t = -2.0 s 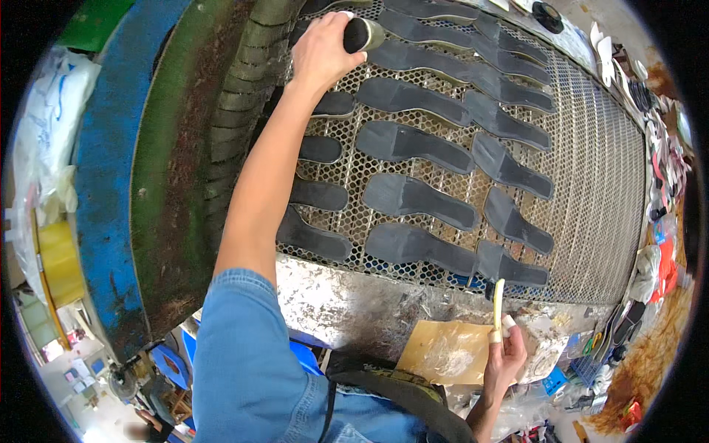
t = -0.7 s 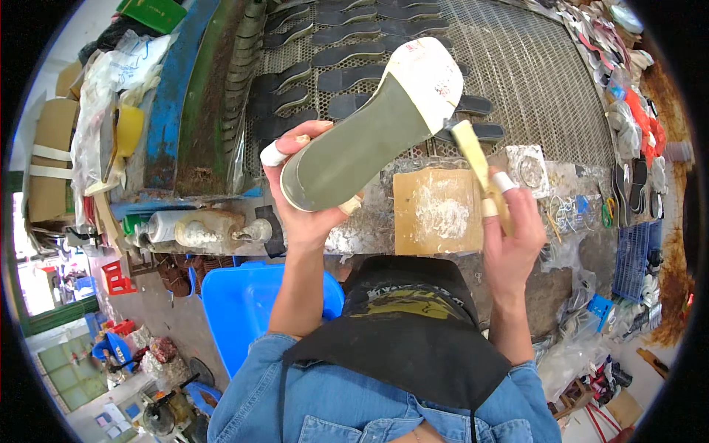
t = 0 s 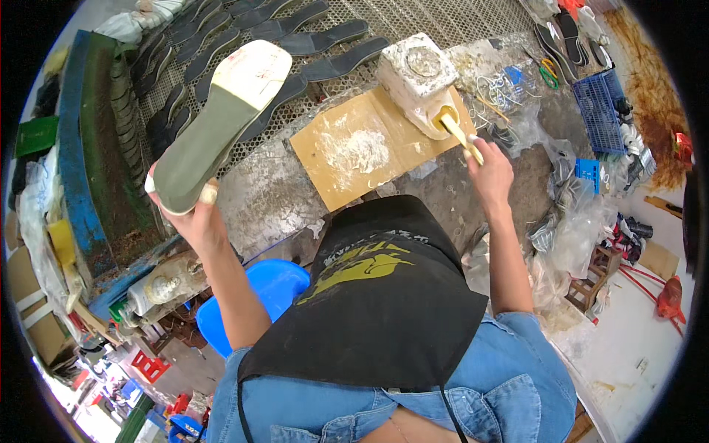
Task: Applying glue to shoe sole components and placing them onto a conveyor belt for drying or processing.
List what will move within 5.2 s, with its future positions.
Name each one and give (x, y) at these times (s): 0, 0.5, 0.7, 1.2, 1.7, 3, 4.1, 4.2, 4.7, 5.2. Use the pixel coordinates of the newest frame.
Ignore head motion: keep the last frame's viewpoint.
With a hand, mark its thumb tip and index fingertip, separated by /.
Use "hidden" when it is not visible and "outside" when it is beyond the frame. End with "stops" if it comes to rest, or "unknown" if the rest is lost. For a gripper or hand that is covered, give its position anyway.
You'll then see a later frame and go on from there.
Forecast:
wooden-handled glue brush: (461, 136) (418, 141) (372, 135) (327, 156) (293, 133) (318, 74) (318, 85) (316, 87) (323, 83) (233, 61)
olive and black wedge sole: (219, 124) (224, 128) (220, 138) (201, 153) (223, 183) (154, 121) (156, 92) stops
olive and black wedge sole: (153, 71) (153, 71) (153, 71) (153, 71) (153, 71) (153, 71) (153, 71) (167, 68) (158, 43) (200, 81)
left hand: (207, 189)/(157, 167) (253, 189)/(172, 166) (266, 203)/(176, 180) (255, 217)/(162, 200) (271, 237)/(189, 198) (182, 137)/(160, 105) (168, 72)/(159, 61) (161, 67)/(152, 55) (149, 53)/(134, 41) (152, 119)/(105, 111)
right hand: (469, 157)/(472, 143) (435, 169)/(431, 149) (396, 167)/(391, 132) (373, 178)/(361, 142) (340, 164)/(316, 120) (346, 89)/(333, 68) (324, 92)/(327, 83) (323, 94)/(325, 85) (330, 95)/(332, 84) (253, 85)/(242, 55)

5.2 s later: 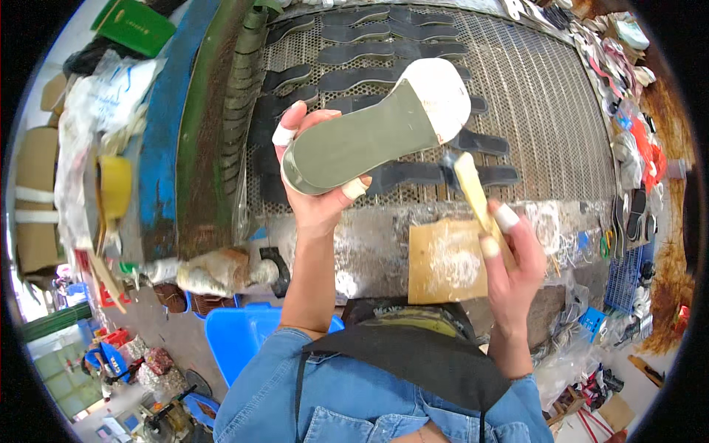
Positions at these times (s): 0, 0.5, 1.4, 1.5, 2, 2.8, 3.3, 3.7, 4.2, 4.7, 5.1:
wooden-handled glue brush: (479, 202) (490, 284) (551, 292) (539, 298) (511, 302) (491, 339) (503, 315) (525, 272) (502, 227) (477, 200) (470, 187)
olive and black wedge sole: (374, 128) (414, 366) (417, 326) (425, 306) (481, 348) (451, 393) (441, 402) (434, 396) (360, 184) (289, 48) (279, 57)
left hand: (375, 191)/(295, 106) (401, 348)/(290, 291) (383, 339)/(306, 305) (388, 320)/(320, 279) (444, 350)/(412, 302) (432, 381)/(408, 362) (425, 393)/(410, 389) (410, 399)/(385, 381) (356, 184)/(359, 142) (316, 51)/(326, 36) (295, 58)/(303, 45)
right hand: (483, 241)/(493, 209) (488, 318)/(500, 295) (548, 312)/(556, 300) (539, 312)/(547, 301) (519, 320)/(521, 308) (503, 358)/(513, 340) (507, 342)/(520, 323) (524, 307)/(541, 283) (509, 252)/(512, 231) (481, 218)/(483, 205) (473, 201)/(476, 194)

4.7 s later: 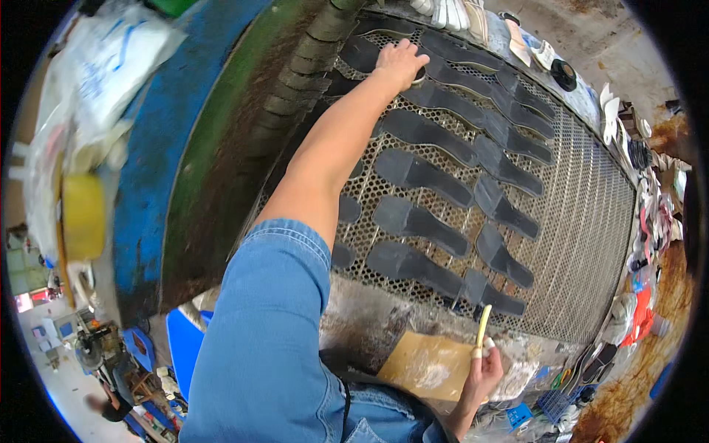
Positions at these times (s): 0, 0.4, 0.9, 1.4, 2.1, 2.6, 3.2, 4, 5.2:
wooden-handled glue brush: (482, 332) (482, 311) (484, 307) (485, 312) (499, 376) (476, 431) (475, 402) outside outside
olive and black wedge sole: (374, 58) (354, 55) (366, 64) stops
olive and black wedge sole: (382, 25) (382, 25) (367, 25) (415, 6) (442, 339) outside (414, 433) outside outside
left hand: (402, 74)/(422, 60) (371, 62)/(387, 51) (397, 34)/(405, 13) (422, 17)/outside (361, 406)/(264, 258) outside outside outside outside
right hand: (476, 351)/(484, 338) (477, 329)/(484, 320) (479, 322)/(489, 315) (481, 328)/(491, 320) (480, 400)/(497, 385) outside/(481, 442) (468, 416)/(477, 411) outside outside

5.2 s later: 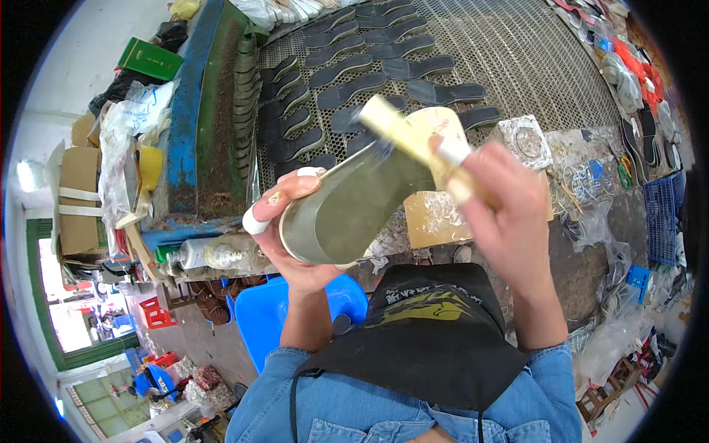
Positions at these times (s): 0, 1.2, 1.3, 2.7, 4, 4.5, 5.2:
wooden-handled glue brush: (419, 144) (444, 123) (443, 124) (458, 140) (519, 225) (474, 172) (467, 162)
olive and black wedge sole: (366, 190) (274, 42) (272, 44) hidden hidden hidden hidden
olive and black wedge sole: (361, 144) (361, 144) (361, 144) (383, 137) (332, 130) (365, 127) (372, 143)
left hand: (368, 259)/(277, 197) (296, 39)/(304, 29) (295, 40)/(303, 30) (393, 140)/(387, 120) (348, 154)/(290, 96) (376, 170)/(280, 119) (389, 187)/(295, 131)
right hand: (465, 187)/(446, 142) (449, 135)/(451, 125) (449, 134)/(451, 125) (459, 156)/(465, 145) (534, 242)/(532, 231) (487, 205)/(490, 170) (490, 199)/(488, 165)

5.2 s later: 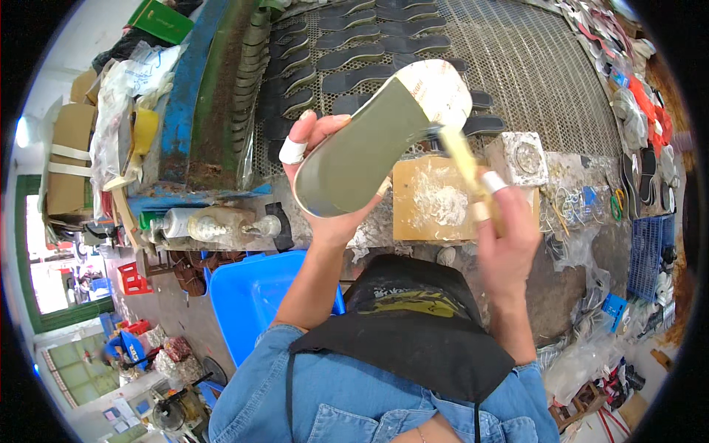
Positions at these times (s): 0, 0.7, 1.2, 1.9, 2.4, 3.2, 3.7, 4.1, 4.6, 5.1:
wooden-handled glue brush: (468, 172) (447, 137) (430, 130) (495, 175) (502, 167) (501, 160) (484, 134) (426, 140) (421, 154) (472, 143)
olive and black wedge sole: (377, 138) (383, 167) (368, 168) (363, 126) (375, 128) stops
olive and black wedge sole: (349, 104) (349, 104) (349, 104) (349, 104) (349, 104) (371, 103) (361, 69) (353, 105) (346, 126) (351, 142)
left hand: (388, 186)/(301, 115) (395, 207)/(330, 125) (384, 215)/(318, 134) (389, 129)/(399, 112) (409, 137)/(413, 123) (394, 110)/(397, 88) (363, 82)/(320, 33) (360, 139)/(274, 86) (360, 169)/(257, 117) (363, 192)/(266, 122)
right hand: (484, 212)/(487, 178) (476, 174)/(472, 141) (458, 169)/(452, 137) (501, 200)/(503, 178) (505, 195)/(511, 174) (504, 184)/(510, 166) (487, 163)/(496, 138) (438, 176)/(438, 139) (444, 196)/(447, 161) (477, 181)/(482, 150)

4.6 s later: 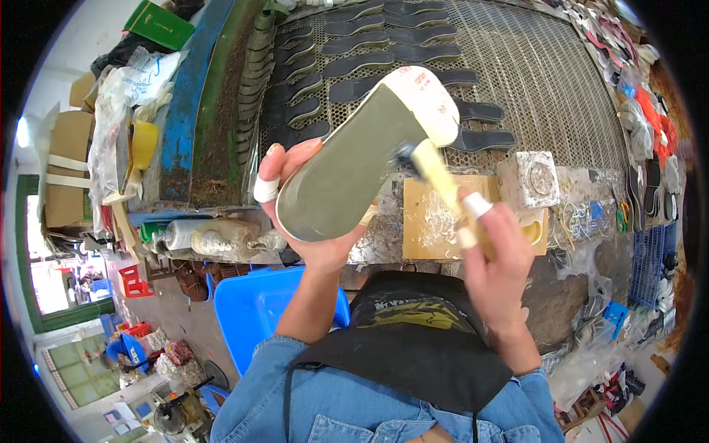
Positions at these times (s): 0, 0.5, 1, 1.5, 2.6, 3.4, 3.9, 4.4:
wooden-handled glue brush: (443, 188) (495, 177) (462, 147) (546, 206) (532, 229) (505, 185) (527, 161) (499, 180)
olive and black wedge sole: (363, 155) (367, 180) (378, 199) (392, 195) (433, 233) (431, 240) (397, 205) (353, 101)
left hand: (382, 208)/(268, 150) (384, 232)/(279, 155) (394, 252)/(310, 171) (367, 236)/(304, 161) (417, 266)/(376, 197) (416, 280)/(382, 217) (389, 234)/(364, 176) (380, 109)/(392, 89)
right hand: (465, 232)/(470, 198) (498, 217)/(505, 186) (480, 195)/(482, 155) (549, 246)/(560, 220) (524, 268)/(527, 246) (510, 228)/(517, 202) (532, 202)/(539, 180) (504, 204)/(507, 185)

